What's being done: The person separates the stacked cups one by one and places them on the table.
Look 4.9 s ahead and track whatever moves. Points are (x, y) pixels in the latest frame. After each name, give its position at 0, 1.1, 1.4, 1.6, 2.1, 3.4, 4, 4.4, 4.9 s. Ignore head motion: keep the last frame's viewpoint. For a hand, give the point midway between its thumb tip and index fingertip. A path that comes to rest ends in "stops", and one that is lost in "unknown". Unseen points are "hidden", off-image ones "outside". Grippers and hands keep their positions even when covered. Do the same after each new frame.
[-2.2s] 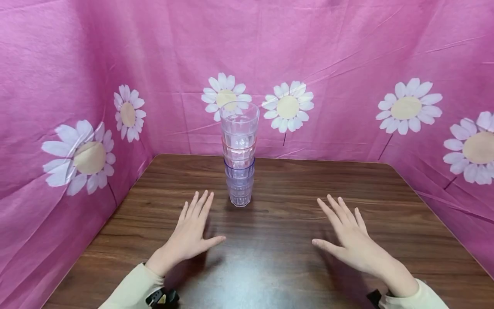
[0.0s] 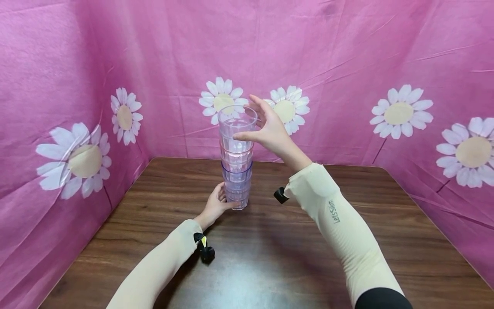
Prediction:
clear plastic cup: (238, 127) (241, 119) (245, 112) (250, 107) (275, 106) (292, 143) (301, 159) (314, 166) (333, 173)
right hand: (247, 112) (250, 105) (256, 97) (263, 91) (290, 91) (306, 134) (313, 151) (326, 159) (346, 165)

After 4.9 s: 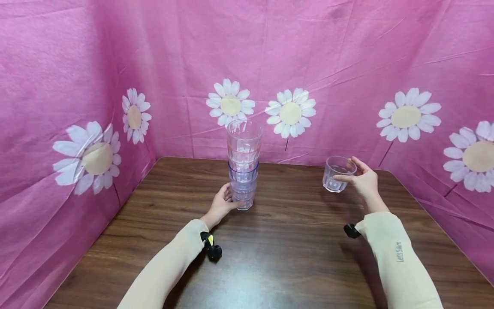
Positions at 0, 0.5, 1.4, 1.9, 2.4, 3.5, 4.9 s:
clear plastic cup: (339, 174) (356, 181) (391, 195) (396, 198) stops
right hand: (352, 167) (369, 174) (408, 189) (412, 194) (413, 193) (414, 168) (312, 153)

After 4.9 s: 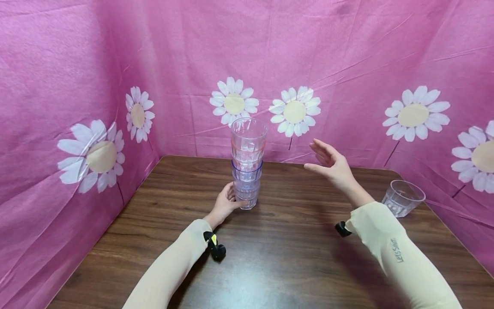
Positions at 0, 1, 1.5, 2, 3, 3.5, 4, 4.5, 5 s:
clear plastic cup: (249, 140) (249, 140) (248, 139) (248, 139) (250, 133) (256, 124) (271, 125) (289, 128) (296, 148)
right hand: (317, 153) (272, 139) (261, 130) (259, 132) (260, 125) (267, 117) (284, 116) (304, 123) (309, 142)

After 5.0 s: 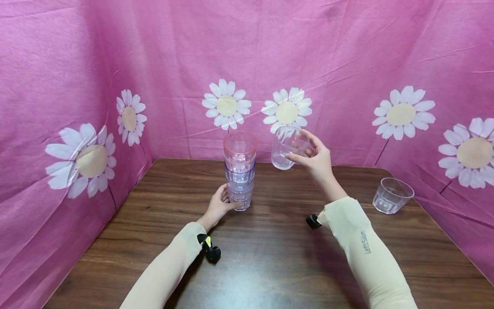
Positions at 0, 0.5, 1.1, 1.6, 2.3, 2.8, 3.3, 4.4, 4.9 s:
clear plastic cup: (289, 149) (292, 166) (298, 182) (308, 187) (330, 192) (344, 193) (353, 195) stops
right hand: (300, 142) (302, 161) (308, 177) (318, 184) (340, 189) (354, 190) (363, 192) (362, 195) (369, 186)

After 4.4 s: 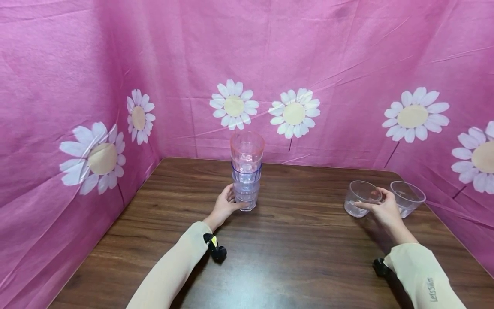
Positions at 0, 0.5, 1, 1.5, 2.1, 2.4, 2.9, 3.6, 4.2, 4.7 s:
right hand: (370, 198) (378, 189) (374, 176) (358, 171) (325, 169) (311, 168) (286, 162) (262, 149) (256, 146) (256, 145)

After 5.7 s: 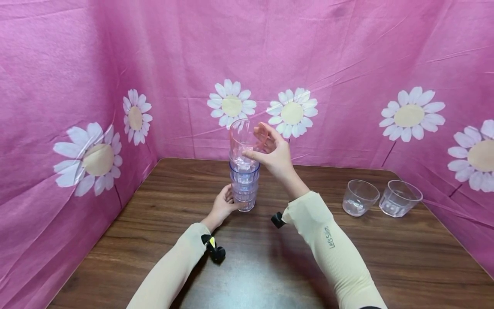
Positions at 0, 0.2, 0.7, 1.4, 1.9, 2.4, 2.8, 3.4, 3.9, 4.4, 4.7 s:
pink translucent plastic cup: (247, 142) (249, 139) (263, 137) (277, 143) (283, 153) (286, 165) (291, 174) (298, 185) (307, 191) (314, 193) (317, 194)
right hand: (257, 136) (260, 134) (274, 133) (293, 140) (297, 150) (300, 162) (302, 170) (308, 182) (317, 189) (325, 191) (328, 191)

